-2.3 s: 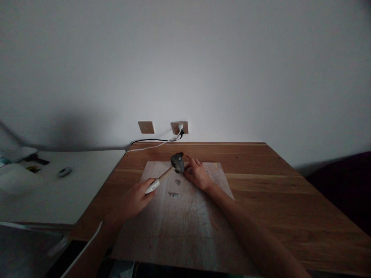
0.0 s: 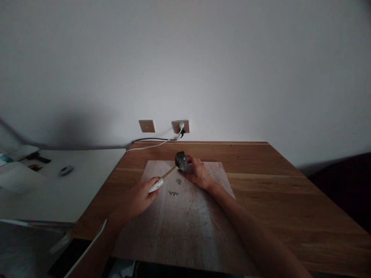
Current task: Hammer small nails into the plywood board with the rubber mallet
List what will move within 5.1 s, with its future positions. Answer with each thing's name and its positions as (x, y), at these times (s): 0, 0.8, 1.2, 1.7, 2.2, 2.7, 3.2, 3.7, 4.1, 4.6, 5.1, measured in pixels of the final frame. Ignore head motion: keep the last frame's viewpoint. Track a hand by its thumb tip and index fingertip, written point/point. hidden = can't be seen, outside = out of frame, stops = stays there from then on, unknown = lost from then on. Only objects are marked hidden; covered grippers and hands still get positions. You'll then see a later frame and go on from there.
rubber mallet with white grip: (173, 169) (174, 168) (173, 168) (173, 168) (171, 169) (173, 168) (174, 168) (171, 168) (156, 163) stops
left hand: (158, 190)/(162, 182) (160, 189)/(163, 182) (159, 189)/(162, 182) (159, 190)/(163, 183) (158, 189)/(160, 183) (160, 190)/(164, 182) (161, 190)/(164, 185) (158, 190)/(160, 185) (149, 185)/(150, 180) stops
right hand: (183, 173)/(185, 155) (185, 173)/(186, 154) (184, 173)/(185, 154) (183, 174)/(184, 155) (185, 171)/(184, 155) (182, 174)/(184, 155) (183, 173)/(184, 155) (185, 172)/(184, 155) (183, 177)/(180, 172) (180, 182)/(183, 182) (182, 177)/(180, 178)

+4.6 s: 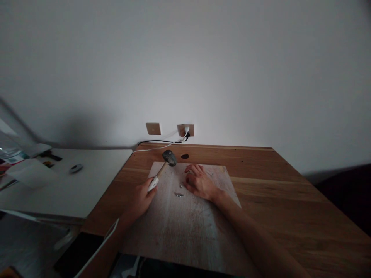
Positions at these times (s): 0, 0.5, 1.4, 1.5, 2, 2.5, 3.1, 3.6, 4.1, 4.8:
rubber mallet with white grip: (163, 165) (162, 166) (162, 166) (163, 166) (162, 166) (162, 167) (163, 166) (163, 166) (166, 171) (171, 172)
small metal nail: (185, 180) (185, 178) hidden hidden hidden (182, 174) (181, 173) (181, 173) (180, 173) hidden
right hand: (185, 184)/(187, 184) (186, 179)/(185, 180) (183, 172)/(182, 172) (184, 172)/(182, 172) (183, 172)/(181, 173) (183, 172)/(181, 167) (183, 174)/(180, 166) (184, 174)/(180, 166) (183, 174)/(180, 162) (181, 176)/(181, 157)

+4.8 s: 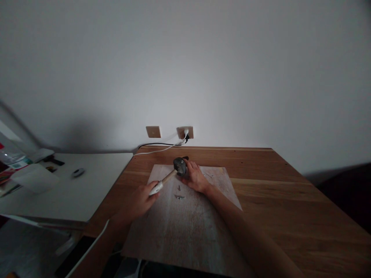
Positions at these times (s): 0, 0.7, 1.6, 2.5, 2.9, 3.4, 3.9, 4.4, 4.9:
rubber mallet with white grip: (172, 175) (170, 173) (172, 172) (168, 170) (168, 171) (170, 171) (169, 165) (174, 175) (171, 168)
left hand: (158, 193)/(162, 186) (158, 193)/(162, 185) (159, 191)/(163, 185) (158, 191)/(161, 184) (158, 192)/(160, 185) (160, 191)/(162, 184) (159, 186)/(161, 178) (161, 194)/(165, 186) (160, 188)/(163, 180)
right hand: (181, 178)/(181, 160) (184, 176)/(182, 159) (182, 177)/(182, 160) (183, 176)/(181, 160) (184, 176)/(181, 160) (182, 177)/(183, 157) (180, 179)/(186, 153) (179, 179)/(186, 153) (177, 184)/(189, 151)

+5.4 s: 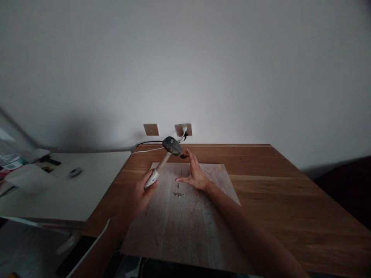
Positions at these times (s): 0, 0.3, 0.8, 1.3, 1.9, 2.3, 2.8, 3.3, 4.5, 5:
rubber mallet with white grip: (165, 158) (173, 172) (170, 167) (159, 161) (158, 167) stops
small metal nail: (178, 185) (178, 185) (178, 185) (178, 185) (173, 188) (170, 176) (175, 168) (174, 169) stops
left hand: (157, 180)/(158, 172) (161, 190)/(164, 184) (160, 187)/(162, 179) (153, 182)/(153, 176) (153, 185)/(153, 180) stops
right hand: (176, 182)/(187, 148) (175, 182)/(188, 148) (175, 181)/(187, 149) (184, 168)/(180, 160) (176, 191)/(176, 193) (178, 179)/(169, 179) (178, 170)/(172, 165) (177, 171)/(172, 167) (177, 173)/(173, 164) (175, 174)/(173, 165)

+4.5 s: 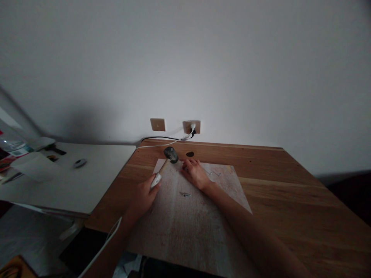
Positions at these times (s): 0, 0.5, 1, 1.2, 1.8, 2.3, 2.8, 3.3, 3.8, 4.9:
rubber mallet with white grip: (165, 164) (165, 164) (165, 164) (165, 164) (165, 164) (166, 164) (171, 170) stops
left hand: (159, 184)/(159, 176) (159, 183)/(159, 176) (159, 183)/(160, 176) (159, 183)/(159, 175) (159, 183)/(159, 176) (159, 184)/(160, 176) (159, 190)/(161, 181) (160, 190)/(164, 184) stops
right hand: (183, 171)/(180, 162) (181, 172)/(179, 163) (183, 171)/(179, 161) (183, 171)/(179, 160) (183, 171)/(179, 159) (183, 171)/(180, 160) (180, 172)/(181, 154) (177, 174)/(183, 151) (178, 173)/(183, 151) (177, 172)/(186, 148)

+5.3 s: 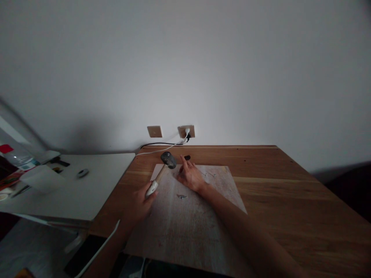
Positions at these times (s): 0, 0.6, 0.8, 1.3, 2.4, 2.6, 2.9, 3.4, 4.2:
rubber mallet with white grip: (162, 170) (163, 173) (164, 174) (169, 174) (156, 170) stops
small metal nail: hidden (182, 196) (182, 196) (182, 196) (181, 197) (181, 196) (171, 182) (173, 167) (172, 172)
right hand: (178, 176)/(180, 155) (180, 174)/(178, 156) (178, 174)/(178, 156) (173, 177)/(180, 152) (182, 200)/(176, 192) (183, 200)/(177, 196) (177, 186)/(171, 185) (173, 168)/(170, 169) (174, 175)/(171, 174)

